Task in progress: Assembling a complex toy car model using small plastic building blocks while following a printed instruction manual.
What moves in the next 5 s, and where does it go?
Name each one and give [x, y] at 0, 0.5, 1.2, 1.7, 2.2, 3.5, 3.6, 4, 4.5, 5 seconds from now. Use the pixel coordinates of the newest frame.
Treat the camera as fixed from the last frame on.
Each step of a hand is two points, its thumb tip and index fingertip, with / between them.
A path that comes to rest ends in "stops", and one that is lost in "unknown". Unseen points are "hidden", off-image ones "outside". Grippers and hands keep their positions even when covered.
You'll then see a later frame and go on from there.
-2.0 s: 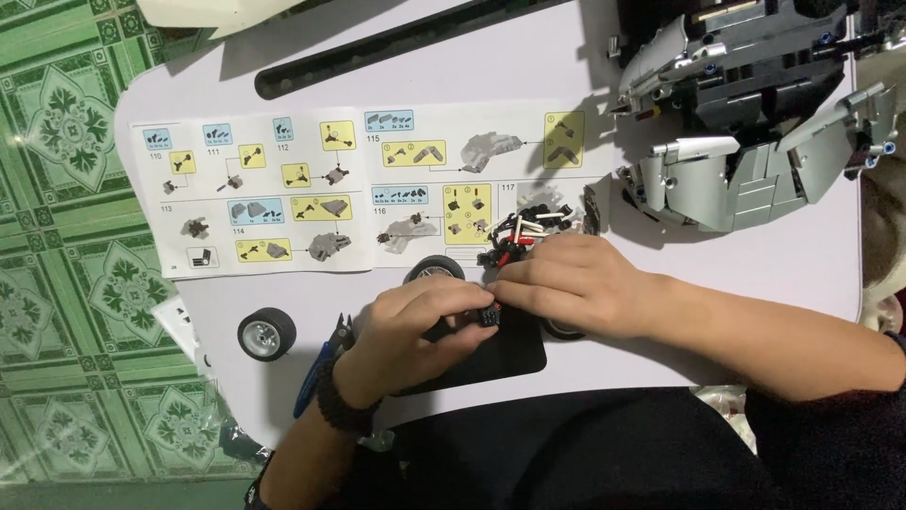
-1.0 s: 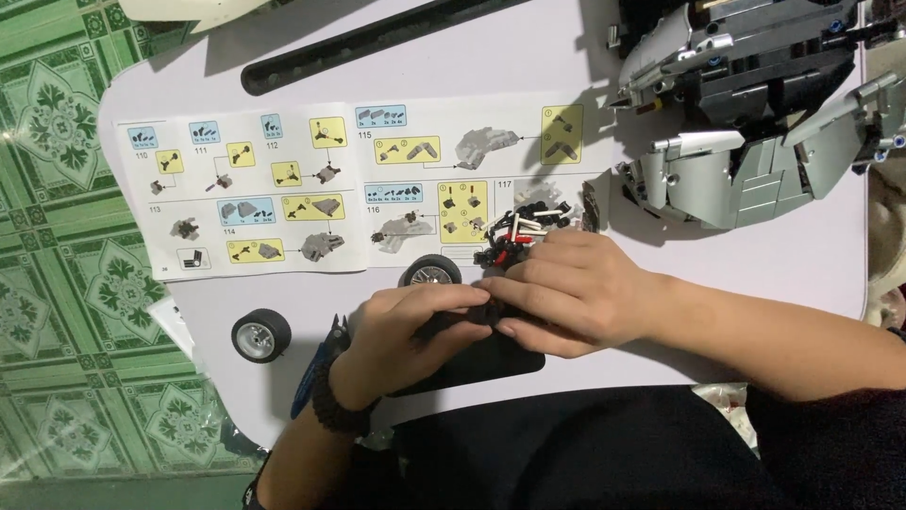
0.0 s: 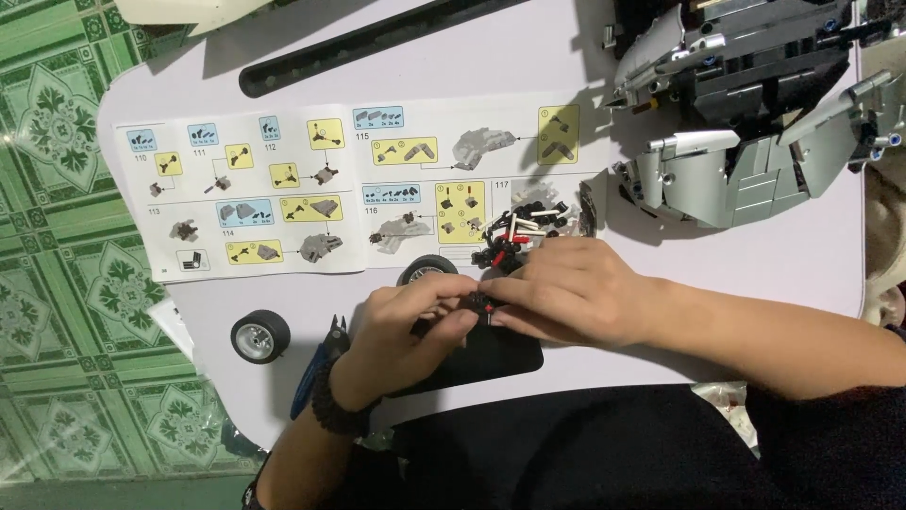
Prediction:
small black connector assembly with red pin: [477, 305] [477, 308] [479, 309] [480, 310] [480, 313] [475, 331] [476, 335] [478, 321] [479, 315] [476, 308]
left hand: [469, 315]/[482, 287] [473, 319]/[482, 296] [474, 322]/[479, 292] [466, 323]/[479, 298] [475, 333]/[487, 293] [488, 347]/[467, 317] [495, 352]/[472, 321] [491, 341]/[472, 303] [477, 330]/[479, 298] [475, 316]/[476, 293]
right hand: [487, 307]/[479, 290] [493, 303]/[480, 297] [493, 313]/[474, 287] [503, 319]/[486, 307] [500, 318]/[487, 319] [489, 323]/[479, 324] [491, 327]/[480, 331] [492, 311]/[479, 314] [499, 310]/[484, 308] [494, 307]/[477, 295]

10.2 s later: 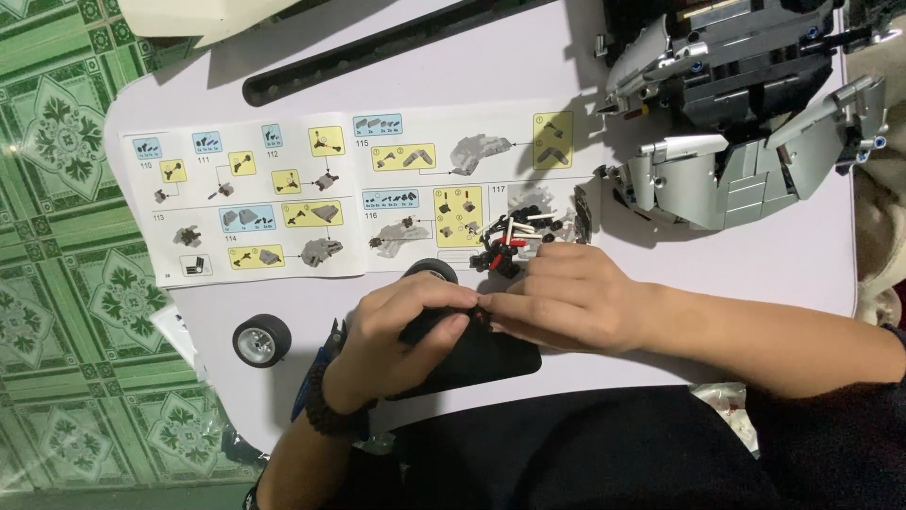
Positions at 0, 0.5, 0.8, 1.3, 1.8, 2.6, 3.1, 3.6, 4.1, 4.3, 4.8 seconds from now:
small black connector assembly with red pin: [480, 317] [478, 320] [483, 386] [488, 392] [485, 394] [479, 290] [490, 291] [497, 282] [500, 285] [503, 284] [497, 297]
small black connector block: hidden hidden [481, 264] [481, 264] [486, 266] [445, 287] [446, 292] [447, 296] [422, 284] [408, 277] [414, 285]
left hand: [461, 314]/[478, 301] [465, 312]/[483, 301] [422, 279]/[432, 271] [445, 290]/[441, 263] [492, 273]/[516, 264] [447, 288]/[448, 263] [464, 311]/[463, 286] [466, 303]/[462, 270] [438, 293]/[431, 265] [423, 289]/[417, 264] [440, 296]/[405, 282]
right hand: [490, 311]/[479, 306] [485, 317]/[476, 312] [500, 379]/[489, 370] [505, 406]/[491, 398] [506, 409]/[488, 401] [489, 293]/[474, 276] [516, 291]/[488, 274] [514, 289]/[487, 268] [518, 272]/[486, 273] [511, 299]/[489, 274] [495, 300]/[475, 291]

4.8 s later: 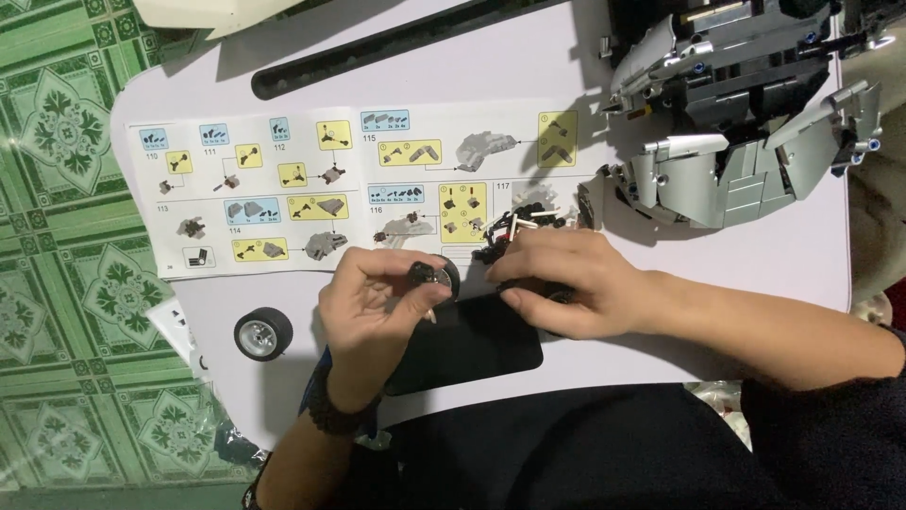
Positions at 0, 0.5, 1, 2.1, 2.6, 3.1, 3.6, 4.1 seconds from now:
small black connector assembly with red pin: [504, 286] [502, 288] [501, 287] [489, 296] [504, 275] [491, 266] [481, 278] [472, 288]
small black connector block: [422, 273] [416, 280] [441, 277] hidden [454, 275] [463, 268] [431, 261] [448, 261]
left hand: [448, 285]/[412, 272] [423, 293]/[410, 275] [428, 289]/[432, 266] [479, 308]/[488, 289] [457, 290]/[405, 236] [471, 278]/[471, 231] [438, 268]/[422, 242] [451, 272]/[449, 258]
right hand: [502, 290]/[482, 280] [500, 291]/[478, 281] [503, 291]/[484, 283] [503, 305]/[482, 293] [504, 283]/[485, 260] [505, 279]/[482, 248] [494, 314]/[489, 288] [515, 243]/[518, 235]

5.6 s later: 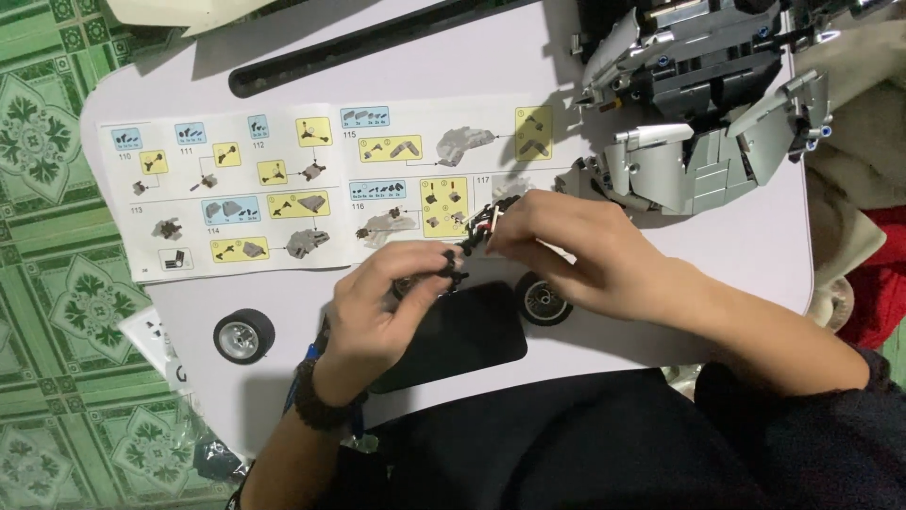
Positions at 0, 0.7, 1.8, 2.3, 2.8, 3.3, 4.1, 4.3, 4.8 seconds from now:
small black connector block: [449, 262] hidden [395, 217] [306, 136] [321, 144] [311, 165] [332, 169] [328, 183] [312, 225]
short red axle: hidden hidden [418, 226] [336, 116] [340, 166] [333, 181] [366, 185] [361, 198] [351, 229]
left hand: [443, 280]/[446, 259] [476, 309]/[490, 299] [394, 220]/[397, 187] [294, 138]/[315, 82] [310, 148]/[336, 106] [290, 176]/[328, 128] [314, 182]/[342, 134] [315, 190]/[342, 144] [308, 226]/[313, 187]
right hand: [503, 247]/[487, 255] [509, 284]/[494, 300] [423, 204]/[415, 221] [354, 110]/[344, 102] [357, 142]/[351, 150] [367, 165]/[360, 173] [378, 171]/[378, 188] [383, 186]/[382, 194] [385, 233]/[390, 238]

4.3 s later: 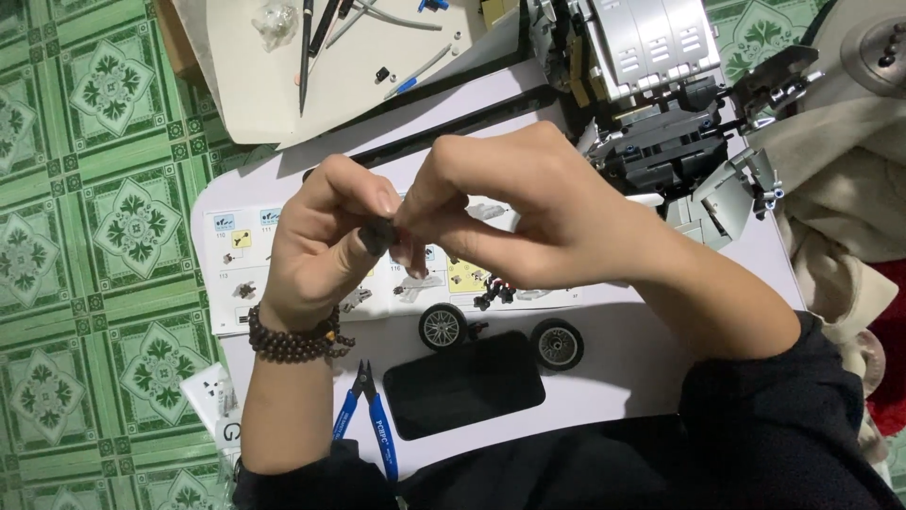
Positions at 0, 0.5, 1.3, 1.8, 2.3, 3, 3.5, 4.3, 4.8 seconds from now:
small black connector block: [377, 235] [366, 260] [361, 256] [380, 259] [385, 247] [327, 279] [308, 245] [344, 197] [360, 203]
short red axle: [398, 236] [392, 256] hidden hidden [411, 223] [347, 242] [307, 218] [330, 183] [356, 187]
left hand: [369, 238]/[386, 211] [364, 260]/[368, 236] [358, 256]/[367, 232] [377, 262]/[385, 234] [378, 251]/[379, 217] [321, 295]/[331, 255] [310, 263]/[268, 196] [353, 217]/[340, 179] [355, 220]/[364, 180]
right hand: [411, 227]/[410, 232] [411, 249]/[414, 255] [418, 243]/[423, 253] [413, 257]/[409, 252] [427, 220]/[396, 163] [492, 273]/[499, 289] [458, 396]/[506, 384] [495, 271]/[492, 285] [461, 294]/[464, 283]

